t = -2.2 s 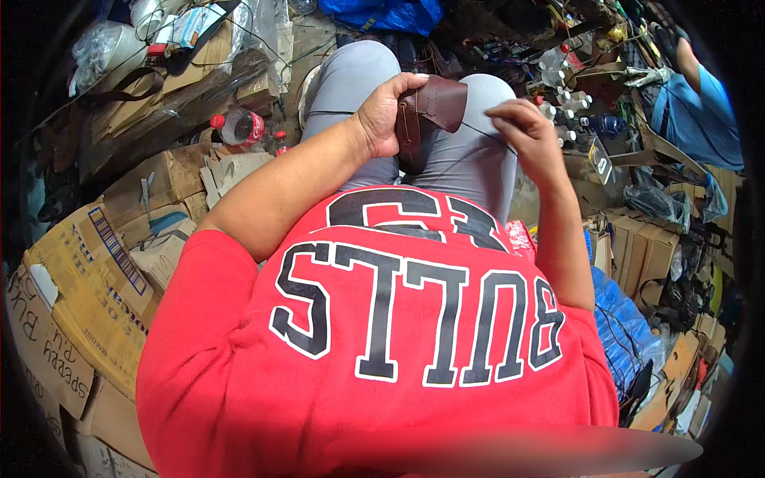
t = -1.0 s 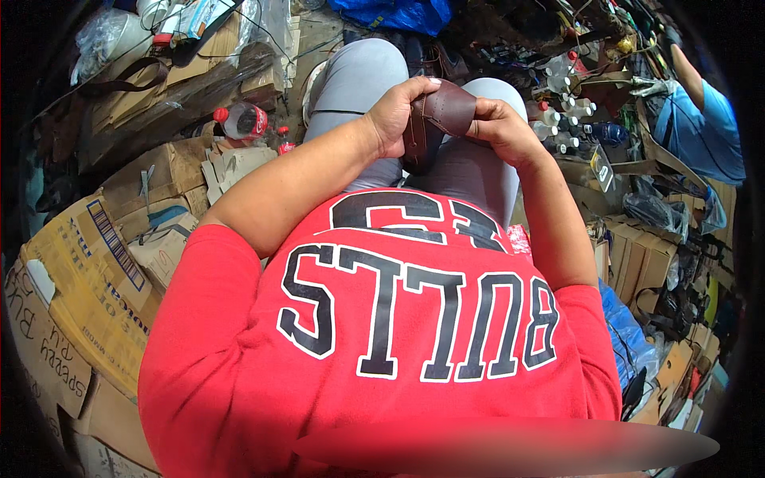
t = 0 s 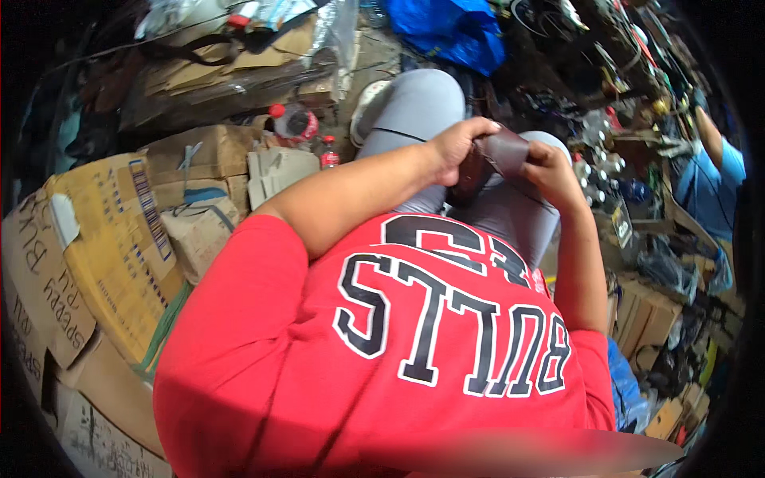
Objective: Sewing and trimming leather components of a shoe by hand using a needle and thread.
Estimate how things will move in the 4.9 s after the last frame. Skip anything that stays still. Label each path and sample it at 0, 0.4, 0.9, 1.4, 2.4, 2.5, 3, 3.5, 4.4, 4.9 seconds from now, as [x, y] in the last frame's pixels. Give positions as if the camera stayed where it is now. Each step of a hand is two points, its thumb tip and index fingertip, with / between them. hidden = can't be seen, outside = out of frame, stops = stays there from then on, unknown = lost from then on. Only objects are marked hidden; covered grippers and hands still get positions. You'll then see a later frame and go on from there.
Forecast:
brown leather shoe upper: [493, 160] [497, 156] [496, 160] [486, 156] [486, 156] [485, 156] [506, 168] stops
black sewing thread: [397, 134] [518, 175] [412, 144] [534, 180] [518, 188] [520, 191] [455, 157] stops
metal sewing needle: hidden hidden hidden hidden hidden hidden hidden [529, 176] [509, 179] [508, 179]
left hand: [494, 125]/[510, 140] [498, 124]/[514, 140] [502, 126]/[516, 142] [428, 153]/[414, 149] [434, 117]/[451, 84] [452, 138]/[484, 104] [487, 166]/[511, 136] [493, 165]/[516, 142] [495, 167]/[518, 140] [495, 168]/[511, 143]
right hand: [519, 169]/[508, 158] [531, 165]/[532, 153] [518, 155]/[520, 146] unknown

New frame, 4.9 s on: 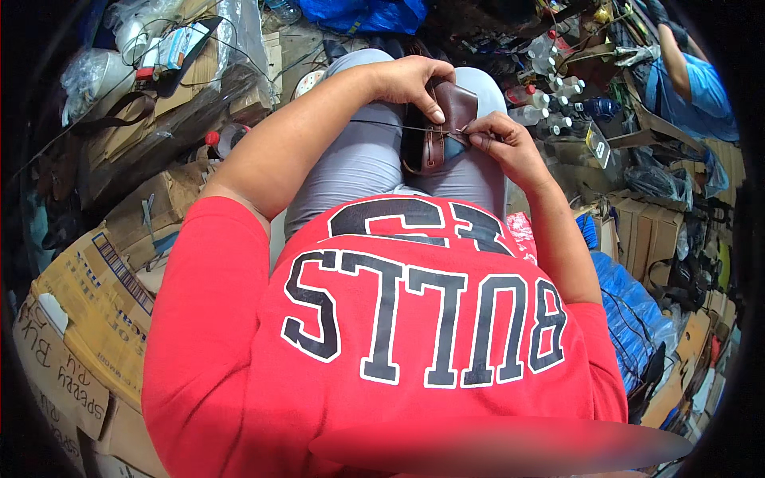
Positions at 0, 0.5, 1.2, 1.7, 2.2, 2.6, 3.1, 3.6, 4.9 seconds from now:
brown leather shoe upper: [446, 121] [445, 120] [445, 120] [432, 118] [424, 121] [427, 119] [430, 118] [423, 118] [416, 118]
black sewing thread: [385, 124] [382, 121] [389, 121] [386, 100] [414, 119] [424, 127] [427, 126] [421, 127] [412, 127]
metal sewing needle: [455, 133] [456, 129] [435, 124] [437, 127] [428, 128] [433, 125] [435, 124] [427, 125] [418, 125]
left hand: [438, 125]/[450, 95] [435, 122]/[450, 93] [436, 120]/[450, 89] [262, 75]/[296, 54] unknown
right hand: [472, 141]/[467, 132] [480, 137]/[474, 127] [455, 133]/[459, 131] [458, 150]/[447, 134] [459, 151]/[439, 134] [470, 135]/[444, 124] [462, 131]/[443, 122] [461, 136]/[438, 127] [422, 143]/[424, 125]

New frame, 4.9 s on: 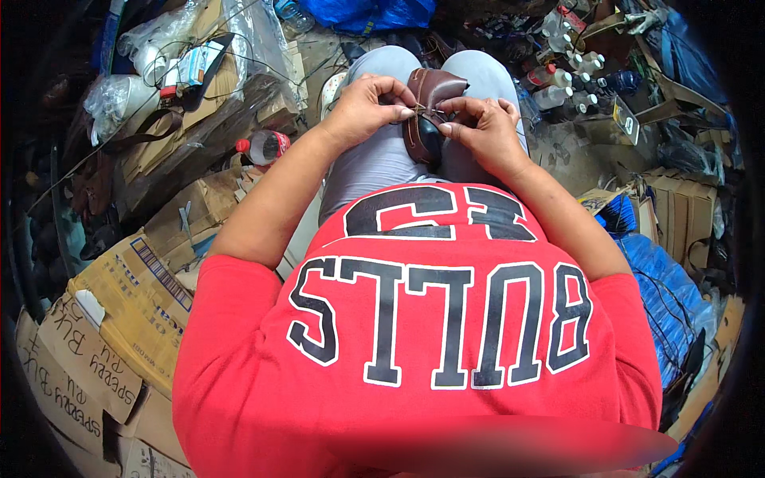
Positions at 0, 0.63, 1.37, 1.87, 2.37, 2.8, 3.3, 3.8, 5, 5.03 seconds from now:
black sewing thread: [430, 115] [430, 105] [442, 112] [467, 91] [470, 108] [381, 110] [382, 107] [383, 108] [439, 112] [440, 112]
metal sewing needle: [420, 109] hidden hidden hidden hidden [464, 106] [459, 103] stops
left hand: [408, 114]/[411, 105] [416, 93]/[423, 87] [402, 104]/[422, 102] [240, 65]/[247, 59] [161, 112]/[163, 123] [421, 91]/[428, 63] [429, 95]/[436, 67] [429, 99]/[446, 68] [405, 98]/[419, 88] [407, 98]/[420, 91]
right hand: [443, 130]/[442, 112] [434, 103]/[440, 101] [469, 111]/[465, 111] [583, 64]/[572, 64] [656, 132]/[651, 126] [485, 116]/[479, 108] [478, 104]/[474, 97] [474, 112]/[463, 104] [484, 119]/[467, 109] [484, 118]/[467, 108]

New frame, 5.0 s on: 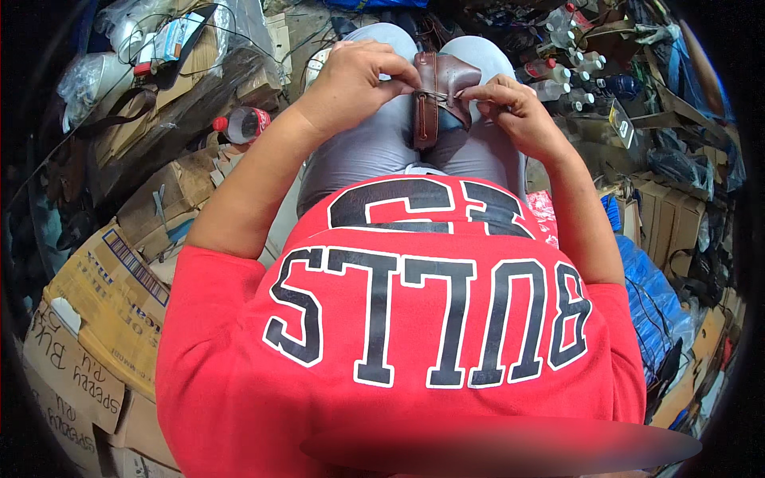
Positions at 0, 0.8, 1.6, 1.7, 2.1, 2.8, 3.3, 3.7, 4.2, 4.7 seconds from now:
black sewing thread: [436, 99] [442, 104] [437, 102] [436, 101] [443, 99] [481, 74] [435, 100] [462, 114] [380, 91] [381, 88]
metal sewing needle: [423, 93] [436, 98] [428, 95] [428, 95] [434, 90] [475, 77] [507, 70] [486, 89] [461, 112] [462, 105]
metal sewing needle: [455, 97] [452, 98] [447, 97] [447, 98] [450, 91] [393, 54] [327, 22] hidden hidden hidden
left hand: [403, 82]/[418, 76] [415, 95]/[428, 91] [415, 97]/[423, 87] [413, 98]/[418, 88] [420, 84]/[416, 78] [400, 102]/[410, 105] outside/[317, 2] [107, 99]/[101, 112] [420, 82]/[436, 52] [431, 89]/[442, 57]
right hand: [482, 109]/[465, 98] [483, 112]/[460, 100] [454, 108]/[449, 93] [450, 108]/[448, 97] [461, 93]/[464, 94] [471, 111]/[462, 110] [569, 52]/[550, 48] [648, 136]/[642, 131] [483, 119]/[480, 112] [481, 113]/[478, 103]

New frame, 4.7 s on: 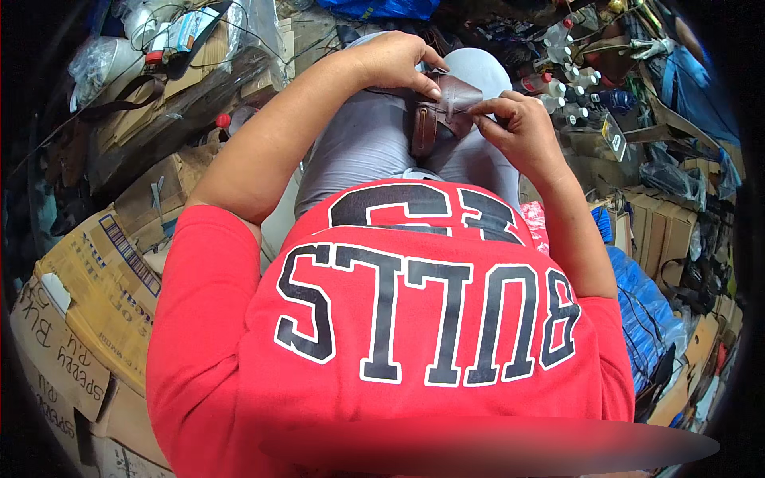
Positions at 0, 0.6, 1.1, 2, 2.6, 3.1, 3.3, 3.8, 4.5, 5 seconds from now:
black sewing thread: [385, 93] [393, 97] [414, 106] [439, 118] [436, 114] [435, 111] [438, 111] [435, 111] [429, 112] [469, 111]
metal sewing needle: [461, 112] [454, 113] [448, 112] [447, 110] [444, 107] [444, 107] [446, 108] [442, 105] hidden hidden
metal sewing needle: hidden hidden hidden [435, 109] [433, 107] [428, 104] [429, 105] [429, 105] [464, 83] [494, 67]
left hand: [432, 96]/[444, 66] [435, 103]/[446, 70] [399, 90]/[421, 81] [414, 106]/[430, 105] [414, 100]/[429, 99] [410, 104]/[422, 99] [416, 109]/[419, 97] [418, 99]/[409, 94] [379, 105]/[389, 105] [424, 59]/[424, 65]
right hand: [480, 120]/[477, 110] [465, 119]/[461, 110] [473, 131]/[456, 114] [482, 122]/[456, 109] [475, 123]/[452, 109] [462, 122]/[450, 107] [453, 120]/[447, 107] [455, 109]/[458, 106] [486, 122]/[476, 118] [534, 57]/[513, 62]

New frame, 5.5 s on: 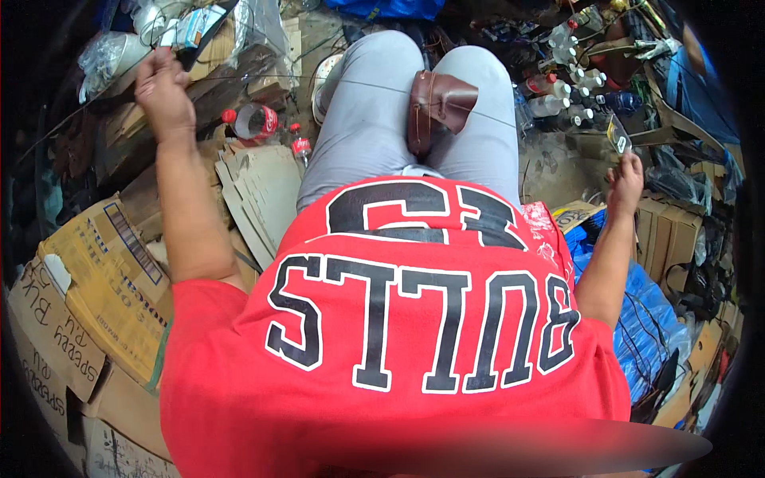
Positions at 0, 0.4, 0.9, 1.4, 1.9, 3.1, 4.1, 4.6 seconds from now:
brown leather shoe upper: [439, 105] [441, 108] [443, 118] [456, 121] [451, 124] [443, 117] stops
black sewing thread: [460, 108] [494, 117] [486, 140] [463, 129] [460, 128] [439, 123] stops
metal sewing needle: hidden hidden hidden [473, 139] [468, 128] [456, 121] stops
left hand: [180, 49]/[177, 47] [426, 85]/[431, 52] [434, 113]/[449, 76] [441, 114]/[459, 82] [441, 114]/[457, 79] [416, 105]/[427, 99] [406, 118]/[424, 112] [425, 126]/[426, 118]
right hand: [626, 151]/[622, 153] [479, 96]/[480, 73] [467, 116]/[477, 91] [499, 149]/[489, 137] [487, 136]/[483, 127] [487, 141]/[464, 125] [478, 135]/[459, 122] [454, 134]/[456, 121]

